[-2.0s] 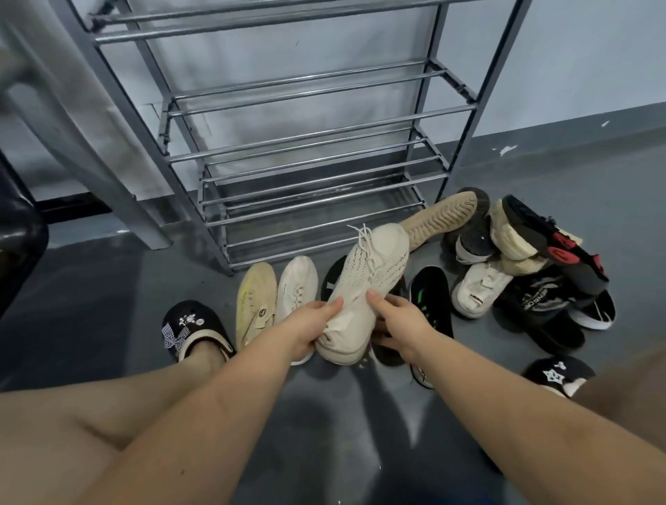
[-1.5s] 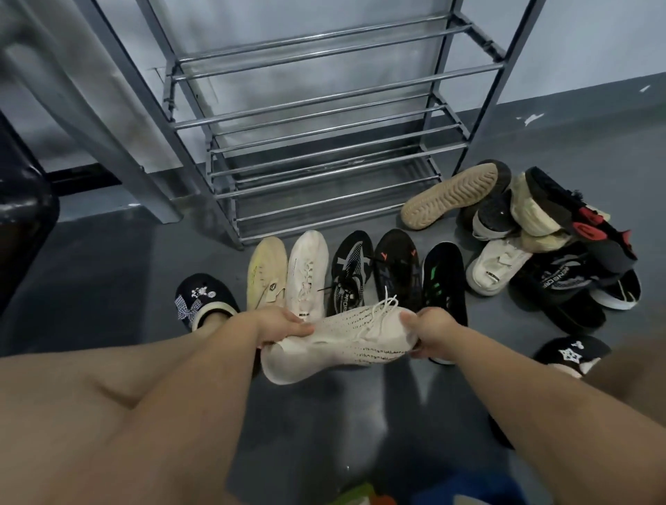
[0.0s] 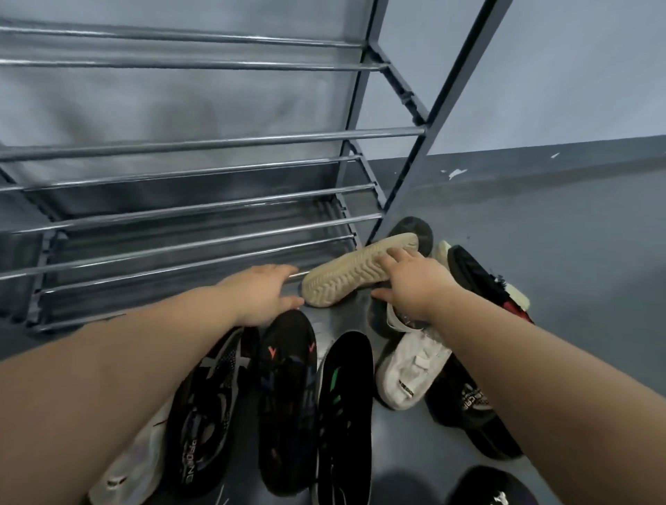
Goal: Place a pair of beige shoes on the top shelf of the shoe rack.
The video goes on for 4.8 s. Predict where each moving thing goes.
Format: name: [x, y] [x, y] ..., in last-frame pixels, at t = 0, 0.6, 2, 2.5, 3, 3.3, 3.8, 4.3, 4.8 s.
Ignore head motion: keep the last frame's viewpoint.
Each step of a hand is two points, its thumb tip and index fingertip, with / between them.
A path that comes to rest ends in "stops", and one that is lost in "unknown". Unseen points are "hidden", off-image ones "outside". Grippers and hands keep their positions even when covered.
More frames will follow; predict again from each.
beige sneaker with yellow stripe: [356, 271] [354, 271] [168, 427] [196, 476] [138, 416] [113, 396] [145, 392] [145, 392] [158, 412]
beige sneaker with tongue logo: [89, 377] [89, 377] [89, 377] [89, 377] [89, 377] [89, 377] [96, 397] [101, 405] [96, 401]
left hand: [306, 297]/[299, 261] [334, 285]/[316, 265] outside/[19, 472] outside/[151, 487] [85, 421]/[130, 432] [86, 416]/[110, 421] [59, 436]/[46, 443] [65, 452]/[58, 448] [83, 490]/[46, 462]
right hand: [371, 288]/[379, 256] [374, 252]/[389, 237] [291, 353]/[283, 351] [305, 370]/[297, 369] [133, 438]/[161, 418] [87, 419]/[127, 387] [134, 419]/[175, 386] [134, 444]/[173, 419] [162, 442]/[174, 431]

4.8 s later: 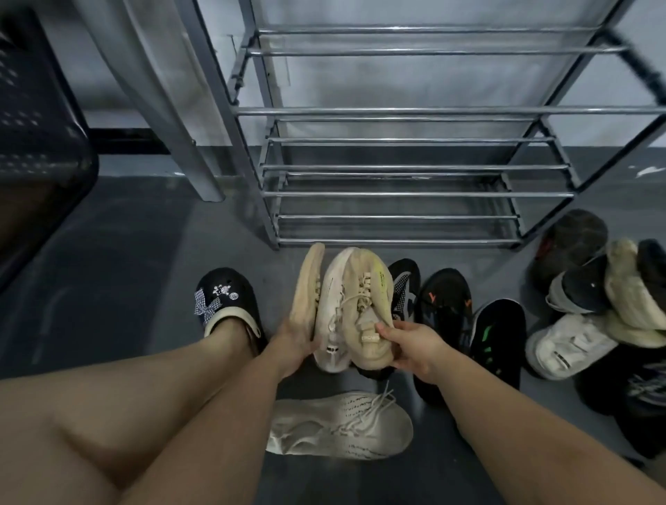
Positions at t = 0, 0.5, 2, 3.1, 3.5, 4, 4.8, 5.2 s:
beige sneaker with yellow stripe: [367, 307] [368, 308] [647, 194] outside outside outside outside outside
beige sneaker with tongue logo: [306, 297] [307, 292] [596, 153] outside outside outside outside outside
left hand: [322, 340]/[292, 319] [310, 338]/[283, 312] [529, 177]/[556, 188] [647, 107]/outside outside outside outside outside
right hand: [373, 326]/[371, 325] [377, 328]/[375, 324] outside outside outside outside outside outside

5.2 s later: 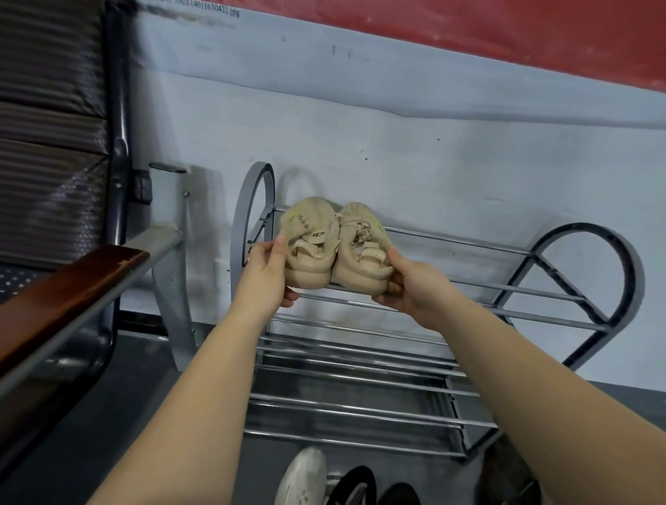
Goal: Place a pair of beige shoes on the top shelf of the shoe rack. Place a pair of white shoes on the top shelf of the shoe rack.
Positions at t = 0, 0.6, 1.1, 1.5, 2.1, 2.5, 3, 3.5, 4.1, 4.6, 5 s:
left hand: [282, 233]/[282, 245] [317, 263]/[290, 238] [356, 336]/[308, 274] [422, 492]/[417, 410] outside/[526, 490] outside outside outside [476, 448]/[494, 465] [333, 490]/[346, 504] outside
right hand: [383, 247]/[370, 262] [383, 245]/[374, 255] [389, 366]/[406, 312] [427, 500]/[445, 437] outside/[589, 489] outside outside outside [550, 501]/outside outside outside

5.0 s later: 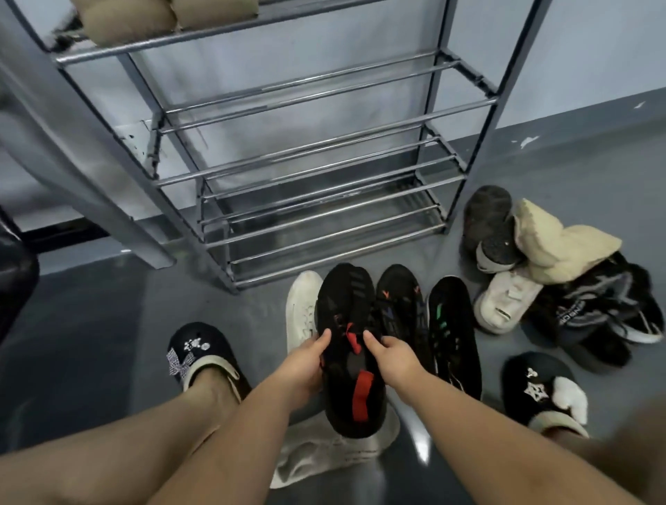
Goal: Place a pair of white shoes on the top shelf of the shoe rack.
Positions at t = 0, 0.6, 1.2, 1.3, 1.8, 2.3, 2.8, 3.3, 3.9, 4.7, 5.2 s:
black sneaker with red tabs: [351, 349] [316, 343] [269, 348] [263, 324] stops
cream and mauve chunky sneaker: [539, 233] [539, 233] [539, 233] [539, 233] [539, 233] [539, 233] [539, 233] [546, 230] [494, 220] [336, 282] [343, 281]
left hand: [332, 332]/[346, 334] [296, 335]/[302, 337] [267, 343]/[253, 327] [281, 338]/[269, 315] [390, 340]/[391, 298] [484, 278]/[481, 238] [526, 240]/[511, 220] [545, 240]/[524, 235] [489, 222]/[473, 216] [310, 289]/[333, 312] [336, 310]/[321, 293]
right hand: [361, 332]/[360, 347] [325, 339]/[324, 346] [301, 331]/[307, 310] [310, 341]/[314, 318] [424, 349]/[424, 304] [541, 260]/[545, 220] [561, 253]/[572, 242] [560, 246]/[566, 260] [491, 234]/[487, 242] [335, 273]/[327, 300] [346, 300]/[347, 299]

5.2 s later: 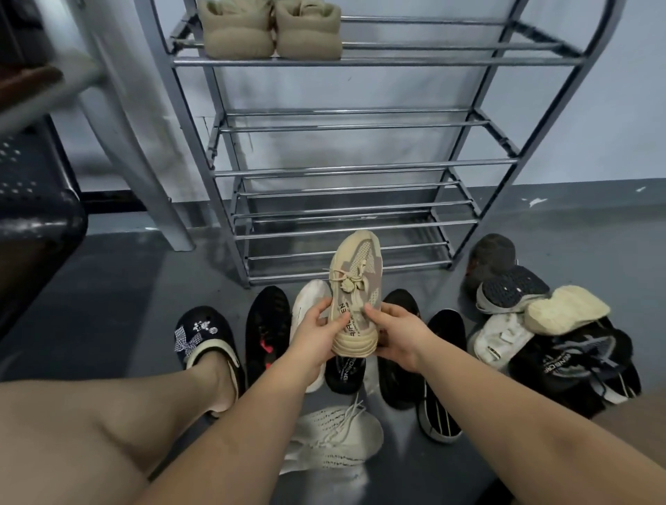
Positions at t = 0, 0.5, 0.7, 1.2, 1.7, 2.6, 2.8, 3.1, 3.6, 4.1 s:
cream and mauve chunky sneaker: [356, 293] [373, 348] [377, 367] [412, 412] [442, 483] stops
white knit sneaker with green marks: [512, 289] [512, 289] [512, 289] [512, 289] [512, 289] [512, 289] [512, 289] [517, 286] [516, 284] [463, 286]
left hand: [350, 314]/[336, 299] [370, 378]/[364, 367] [372, 396]/[372, 390] [386, 433]/[400, 415] [437, 428]/[428, 398] [485, 327]/[476, 303] [486, 309]/[477, 290] [491, 290]/[478, 286] [498, 291]/[483, 286] [462, 300]/[443, 267]
right hand: [360, 307]/[359, 308] [375, 368]/[377, 369] [379, 383]/[382, 388] [481, 364]/[477, 380] [528, 402]/[531, 424] [523, 314]/[534, 300] [514, 310]/[525, 296] [508, 295]/[518, 292] [513, 284]/[523, 293] [467, 283]/[447, 294]

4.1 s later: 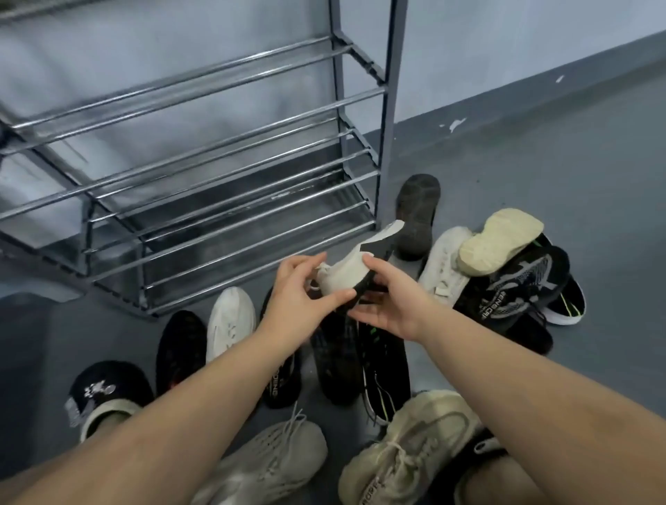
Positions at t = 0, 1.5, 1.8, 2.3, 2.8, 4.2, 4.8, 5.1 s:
white knit sneaker with green marks: [359, 262] [283, 334] [277, 330] [291, 333] [289, 329] [282, 327] [279, 340] [311, 346]
white sneaker with black label: [231, 323] [236, 350] [239, 349] [238, 348] [242, 332] [220, 355] [224, 364] [224, 364]
left hand: [349, 286]/[326, 250] [227, 388]/[225, 394] [227, 394]/[226, 399] [226, 387]/[227, 396] [235, 360]/[241, 370] [222, 398]/[222, 379] [230, 441]/[226, 441] [242, 470]/[236, 448]
right hand: [357, 260]/[346, 276] [287, 362]/[299, 349] [282, 355]/[294, 342] [276, 366]/[311, 348] [277, 367]/[300, 352] [275, 363]/[292, 344] [277, 376]/[297, 349] [314, 391]/[332, 360]

